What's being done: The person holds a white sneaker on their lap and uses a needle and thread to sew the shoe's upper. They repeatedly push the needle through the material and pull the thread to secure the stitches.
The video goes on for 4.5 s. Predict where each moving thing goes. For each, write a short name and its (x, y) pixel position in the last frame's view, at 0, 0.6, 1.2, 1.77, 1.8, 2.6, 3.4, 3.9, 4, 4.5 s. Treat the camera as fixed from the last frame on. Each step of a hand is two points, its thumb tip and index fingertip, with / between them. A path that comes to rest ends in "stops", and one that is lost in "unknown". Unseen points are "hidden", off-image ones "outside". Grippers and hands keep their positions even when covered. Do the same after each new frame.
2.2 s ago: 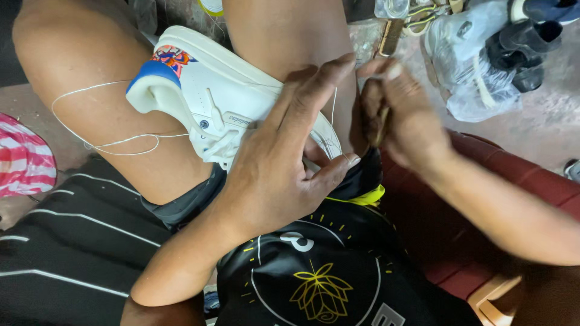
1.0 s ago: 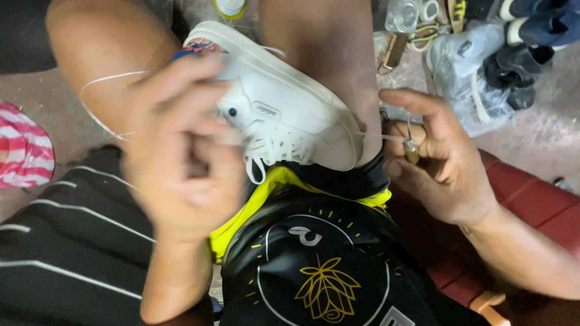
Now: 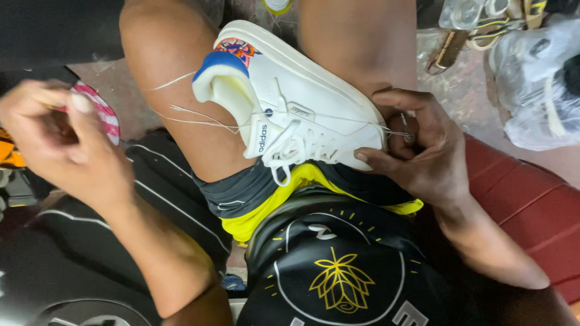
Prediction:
white sneaker with blue heel: (295, 107) (295, 104) (307, 108) (297, 105) (296, 102) (292, 105) (297, 109) (293, 107) stops
wooden-handled sewing awl: (408, 136) (403, 135) (417, 127) (410, 131) (407, 132) hidden (544, 104) (448, 132) (463, 122) (440, 105)
white sewing thread: (213, 124) (316, 121) (199, 123) (324, 117) (324, 117) (325, 124) (445, 126) (402, 140) (410, 134) (230, 71)
left hand: (58, 108)/(49, 121) (265, 141)/(270, 119) (81, 125)/(86, 126) (267, 131)/(266, 117) (268, 132)/(266, 118) (284, 126)/(278, 115) (290, 149)/(287, 125) (296, 135)/(287, 115) (297, 134)/(288, 114) (297, 124)/(284, 108)
right hand: (359, 153)/(381, 98) (356, 153)/(372, 99) (369, 149)/(386, 93) (361, 155)/(378, 95) (361, 157)/(378, 95) (344, 136)/(357, 128) (513, 114)/(498, 96) (414, 150)/(422, 143) (434, 137)/(436, 138) (424, 119)/(419, 143)

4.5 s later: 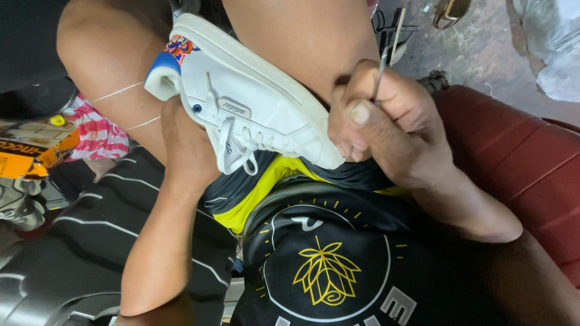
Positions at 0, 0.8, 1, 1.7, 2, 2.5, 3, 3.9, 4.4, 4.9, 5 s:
white sneaker with blue heel: (245, 100) (253, 104) (253, 101) (176, 89) (188, 82) (215, 81) (217, 78) (226, 81) stops
wooden-handled sewing awl: (377, 91) (414, 92) (468, 69) (477, 48) (337, 118) (340, 123) (370, 82) (319, 117) (320, 115) (316, 113) (315, 112)
white sewing thread: (122, 91) (379, 105) (377, 117) (345, 80) (337, 45) stops
left hand: (255, 121)/(238, 105) (204, 175)/(240, 105) (215, 170)/(245, 99) (164, 149)/(172, 76) (170, 127)/(180, 59) (186, 127)/(222, 83) (201, 130)/(227, 75) (206, 135)/(224, 67) (211, 137)/(227, 69) (210, 138)/(227, 74) (208, 142)/(228, 81)
right hand: (357, 110)/(363, 134) (432, 51)/(411, 77) (454, 66)/(443, 97) (483, 35)/(455, 65) (340, 122)/(323, 105) (301, 143)/(313, 96) (368, 90)/(354, 84) (340, 132)/(319, 105) (345, 129)/(322, 106) (346, 127)/(319, 104) (345, 131)/(320, 109)

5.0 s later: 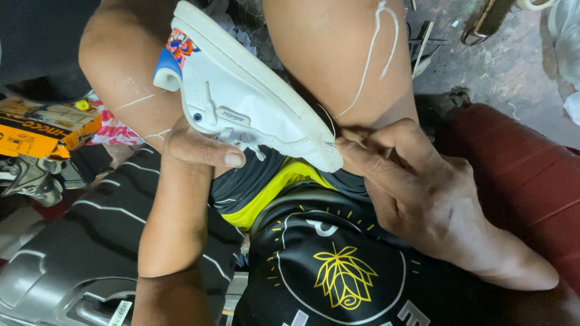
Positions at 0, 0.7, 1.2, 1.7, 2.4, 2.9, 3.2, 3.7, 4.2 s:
white sneaker with blue heel: (248, 98) (249, 100) (247, 101) (263, 123) (267, 141) (271, 140) (272, 133) (280, 136) (284, 130)
wooden-handled sewing awl: (339, 145) (333, 157) (330, 156) (343, 150) (338, 166) (336, 166) (338, 164) (344, 165) (350, 166)
white sewing thread: (364, 71) (364, 71) (364, 71) (364, 71) (364, 71) (364, 71) (364, 71) (143, 178) (200, 187)
left hand: (228, 160)/(252, 100) (235, 159)/(240, 92) (236, 155)/(239, 84) (253, 172)/(279, 126) (272, 193)/(293, 143) (274, 193)/(295, 141) (286, 178)/(297, 146) (122, 184)/(113, 181) (212, 184)/(204, 181)
right hand: (368, 166)/(345, 145) (358, 182)/(336, 154) (355, 176)/(336, 152) (375, 166)/(349, 149) (364, 184)/(344, 164) (354, 171)/(353, 163) (349, 164)/(358, 162) (357, 175)/(358, 165) (361, 174)/(360, 163)

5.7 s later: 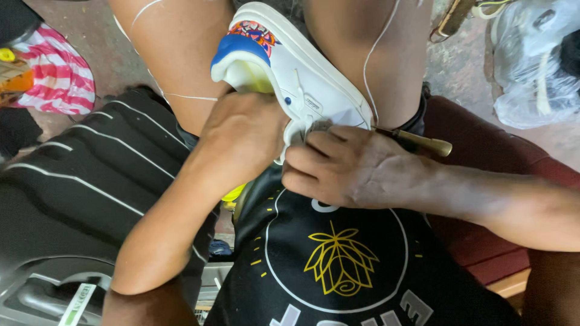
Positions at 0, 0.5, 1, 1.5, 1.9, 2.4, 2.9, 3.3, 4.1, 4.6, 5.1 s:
white sneaker with blue heel: (301, 81) (295, 91) (293, 95) (289, 99) (290, 98) (289, 97) (298, 96) (292, 96) (295, 77) (292, 67) (283, 75)
wooden-handled sewing awl: (415, 139) (381, 140) (376, 134) (370, 137) (373, 133) (369, 134) (373, 132) (396, 129) (400, 126) (370, 108) (407, 129)
white sewing thread: (181, 96) (180, 103) (189, 104) (188, 105) (187, 105) (187, 105) (193, 101) (193, 101) (220, 94) (234, 79) (210, 90)
left hand: (287, 117)/(291, 112) (287, 122)/(295, 109) (295, 128)/(295, 115) (292, 131)/(292, 128) (292, 129)/(296, 120) (293, 131)/(293, 126) (297, 131)/(301, 122) (292, 133)/(297, 124) (384, 134)/(386, 118) (335, 127)/(346, 93) (367, 157)/(388, 71)
right hand: (310, 181)/(295, 171) (382, 155)/(386, 132) (383, 148)/(383, 136) (378, 147)/(382, 146) (382, 144)/(380, 132) (370, 144)/(376, 135) (378, 136)/(392, 140) (377, 148)/(418, 135) (394, 134)/(424, 131) (370, 112)/(353, 59) (382, 150)/(386, 142)

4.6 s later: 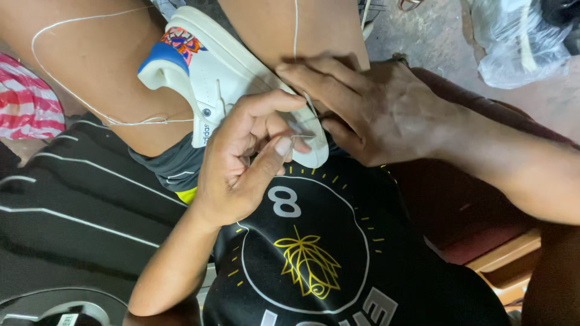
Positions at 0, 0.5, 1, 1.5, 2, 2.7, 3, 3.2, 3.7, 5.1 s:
white sneaker with blue heel: (228, 86) (223, 95) (226, 108) (230, 101) (253, 109) (258, 103) (261, 105) (261, 104) (253, 102) (249, 100)
wooden-handled sewing awl: (324, 115) (367, 132) (360, 138) (354, 144) (348, 149) (355, 141) (355, 140) (354, 140) (345, 141) (401, 101)
white sewing thread: (150, 121) (138, 130) (146, 138) (147, 138) (147, 137) (155, 120) (171, 124) (183, 128) (127, 133) (350, 126)
left hand: (288, 141)/(293, 105) (330, 166)/(329, 79) (334, 170)/(293, 65) (292, 168)/(299, 117) (154, 143)/(158, 128) (108, 121)/(95, 160) unknown
right hand: (330, 115)/(297, 65) (343, 157)/(348, 148) (432, 110)/(428, 87) (362, 152)/(345, 116) (317, 179)/(325, 119) (312, 159)/(325, 106) (314, 160)/(327, 108) (315, 161)/(328, 108) (322, 174)/(326, 95) (381, 126)/(392, 125)

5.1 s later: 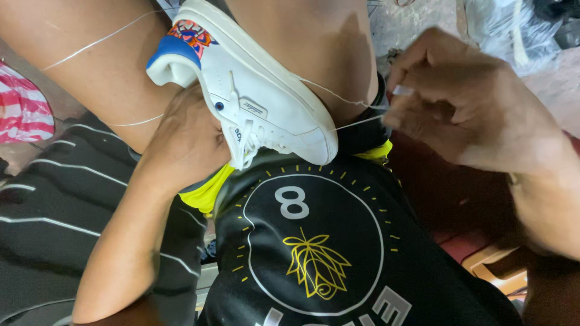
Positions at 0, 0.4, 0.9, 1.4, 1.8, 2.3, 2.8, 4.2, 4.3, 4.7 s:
white sneaker with blue heel: (251, 95) (251, 100) (253, 103) (232, 97) (214, 98) (210, 104) (215, 103) (232, 98) (232, 99) (236, 95)
wooden-handled sewing awl: (410, 93) (343, 119) (349, 99) outside (336, 123) (305, 139) (307, 138) (317, 114) stops
white sewing thread: (358, 120) (313, 119) (320, 100) (336, 64) (272, 87) stops
left hand: (245, 131)/(248, 106) (254, 133)/(248, 105) (223, 161)/(233, 130) (226, 157)/(250, 107) (206, 154)/(226, 84) (196, 162)/(213, 89) (200, 159)/(221, 95) (217, 154)/(243, 104) (219, 153)/(244, 103) (220, 159)/(246, 102)
right hand: (389, 120)/(400, 118) (319, 128)/(330, 142) (336, 105)/(343, 124) (397, 80)/(394, 78) (348, 127)/(327, 113) (345, 148)/(309, 127) (347, 152)/(315, 126) (347, 138)/(323, 111) (349, 137)/(319, 110) (345, 136)/(326, 112)

